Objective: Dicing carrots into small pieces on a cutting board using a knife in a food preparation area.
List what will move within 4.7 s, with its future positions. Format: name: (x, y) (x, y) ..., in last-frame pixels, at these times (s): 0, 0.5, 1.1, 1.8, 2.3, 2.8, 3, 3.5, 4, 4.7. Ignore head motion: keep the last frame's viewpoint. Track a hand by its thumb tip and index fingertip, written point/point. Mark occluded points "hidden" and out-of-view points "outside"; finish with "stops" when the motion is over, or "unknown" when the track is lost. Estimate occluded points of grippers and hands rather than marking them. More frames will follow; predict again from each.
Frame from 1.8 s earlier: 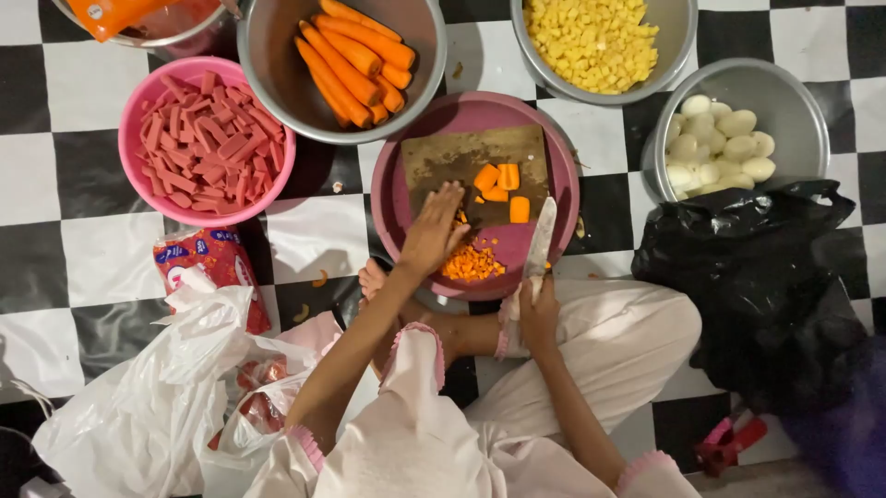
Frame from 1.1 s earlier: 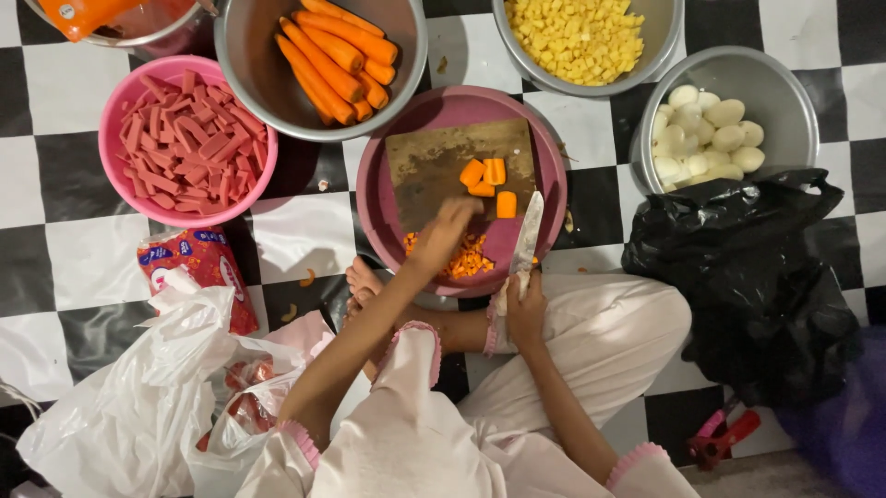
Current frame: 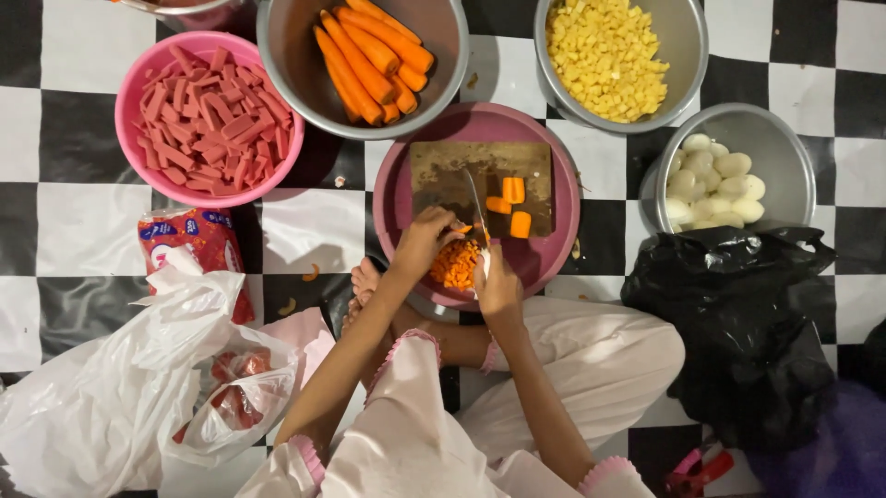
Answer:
kitchen knife with white handle: (480, 221) (471, 217) (472, 213) (468, 213) (464, 205) (461, 207) stops
left hand: (464, 237)/(453, 229) (460, 237)/(451, 233) (459, 235)/(456, 235) (456, 228)/(452, 228) (456, 232)/(454, 230) (453, 231)/(453, 230) (454, 230)/(452, 229) (459, 233)/(452, 230) (453, 231)/(451, 231) (451, 216)/(443, 210)
right hand: (476, 259)/(489, 247) (476, 252)/(486, 236) (477, 247)/(485, 231) (477, 250)/(484, 234) (474, 247)/(483, 229) stops

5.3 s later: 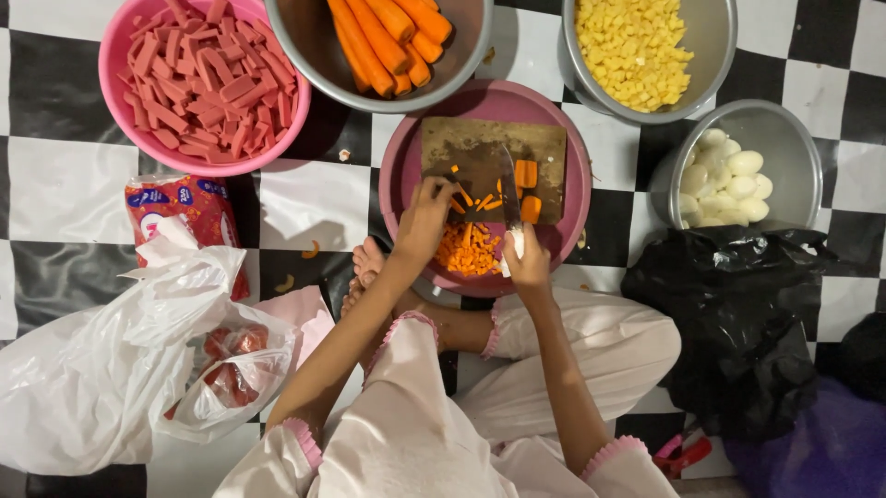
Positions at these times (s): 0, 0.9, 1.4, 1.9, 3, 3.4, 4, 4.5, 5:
kitchen knife with white handle: (511, 202) (520, 226) (509, 225) (479, 207) (475, 189) (473, 181) (469, 185) (462, 179) (462, 181)
left hand: (450, 201)/(455, 188) (455, 200)/(463, 198) (456, 205)/(460, 193) (448, 211)/(456, 197) (453, 208)/(453, 205) stops
right hand: (502, 238)/(519, 222) (504, 264)/(522, 248) (503, 263)/(508, 251) (479, 248)/(492, 235) (480, 234)/(489, 221) (475, 228)/(486, 218) (473, 230)/(482, 224) (465, 229)/(477, 215) (466, 238)/(479, 222)

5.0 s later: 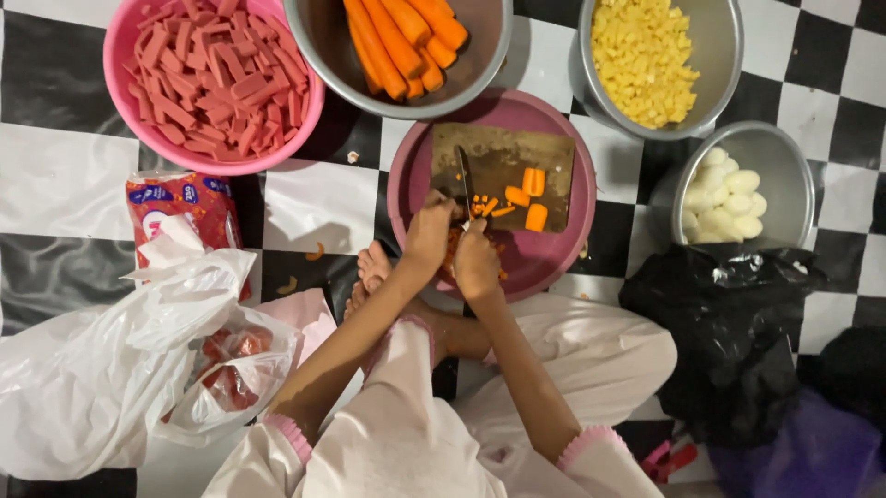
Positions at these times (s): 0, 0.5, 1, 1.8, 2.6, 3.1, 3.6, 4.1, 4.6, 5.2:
kitchen knife with white handle: (465, 188) (462, 188) (466, 201) (518, 256) (526, 253) (499, 237) (487, 206) (482, 201) stops
orange carrot slice: (476, 206) (475, 203) (482, 205) (485, 225) (500, 228) (482, 220) (480, 225) (480, 222) stops
left hand: (447, 217)/(456, 218) (448, 217)/(450, 217) (455, 215)/(456, 218) (476, 251)/(475, 225) (495, 229)/(494, 225) (466, 230)/(477, 218) (463, 233)/(469, 223) (467, 225)/(464, 228) (465, 231)/(462, 224) (461, 224)/(460, 222)
right hand: (468, 246)/(480, 229) (464, 243)/(477, 229) (464, 240)/(478, 231) (500, 291)/(511, 286) (507, 289)/(523, 280) (495, 276)/(510, 261) (489, 249)/(501, 234) (488, 246)/(499, 233) (479, 249)/(494, 237) (474, 247)/(485, 241)

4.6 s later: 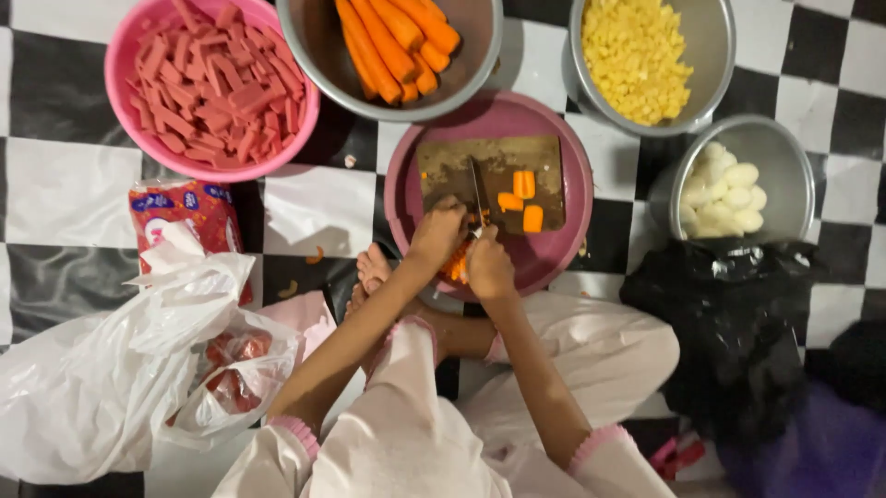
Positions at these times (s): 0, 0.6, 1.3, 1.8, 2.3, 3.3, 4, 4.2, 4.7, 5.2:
kitchen knife with white handle: (478, 198) (474, 201) (516, 243) (528, 252) (550, 256) (559, 259) (503, 220) (491, 211) stops
rectangular carrot slice: (533, 219) (533, 219) (533, 219) (533, 219) (533, 219) hidden (483, 230) stops
left hand: (463, 228)/(460, 222) (458, 221)/(457, 220) (468, 194)/(448, 158) (510, 269)/(519, 247) (489, 265)/(487, 225) (534, 218)/(542, 204) (487, 235)/(477, 230) (486, 235)/(476, 234) (478, 231)/(477, 235) (480, 230)/(473, 235)
right hand: (477, 246)/(492, 234) (472, 243)/(484, 237) (504, 283)/(521, 269) (515, 289)/(529, 280) (532, 283)/(542, 275) (537, 283)/(539, 286) (497, 258)/(509, 243) (491, 254)/(503, 239) stops

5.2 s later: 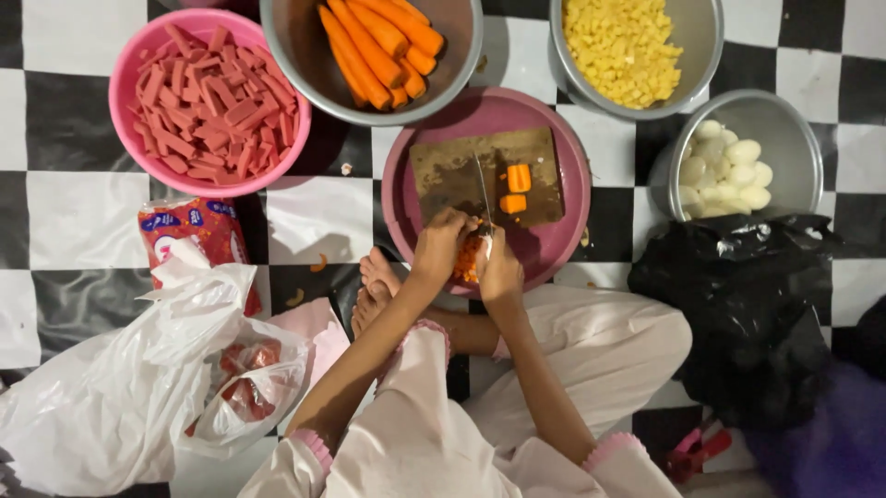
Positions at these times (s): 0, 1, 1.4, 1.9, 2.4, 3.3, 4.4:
kitchen knife with white handle: (486, 202) (480, 202) (471, 212) (469, 212) (564, 236) (585, 253) (575, 248)
left hand: (474, 225)/(468, 230) (471, 222)/(462, 224) (466, 222)/(464, 224) (459, 211)/(457, 205) (506, 235)/(506, 235) (472, 215)/(470, 216) (480, 211)/(469, 212)
right hand: (483, 247)/(497, 230) (480, 245)/(493, 228) (476, 256)/(486, 241) (476, 257)/(486, 242) (537, 268)/(541, 263) (557, 278)/(557, 286) (548, 274)/(552, 288)

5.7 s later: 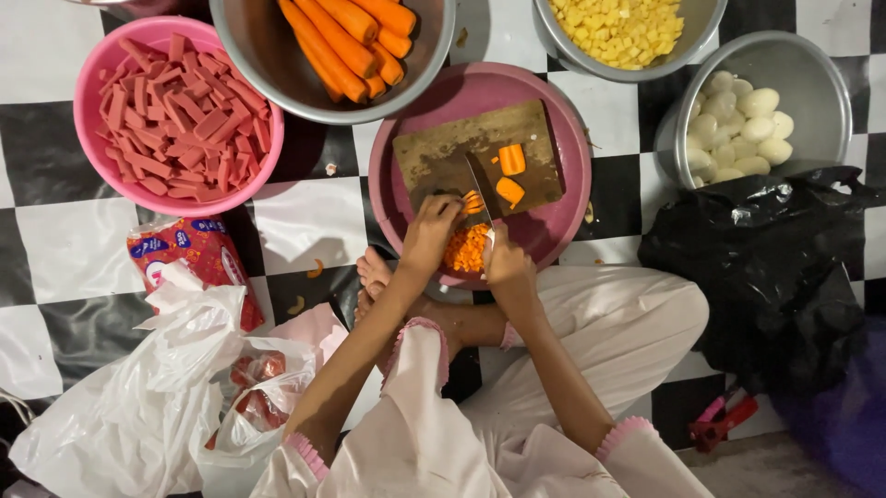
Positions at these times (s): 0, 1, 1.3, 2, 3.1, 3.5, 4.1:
kitchen knife with white handle: (486, 198) (479, 176) (474, 186) (467, 186) (567, 239) (561, 238) (558, 236)
small carrot chunk: (509, 191) (509, 191) (509, 191) (509, 191) (515, 198) (513, 173) (509, 167)
left hand: (468, 215)/(460, 210) (467, 211)/(460, 213) (462, 212)/(459, 214) (466, 218)/(458, 210) (501, 202)/(512, 192) (504, 167)/(514, 159) (509, 201)/(502, 176)
right hand: (490, 245)/(500, 233) (487, 220)/(499, 212) (474, 234)/(491, 225) (466, 231)/(484, 222) (548, 270)/(562, 265) (543, 272)/(557, 263) (544, 269)/(548, 265)

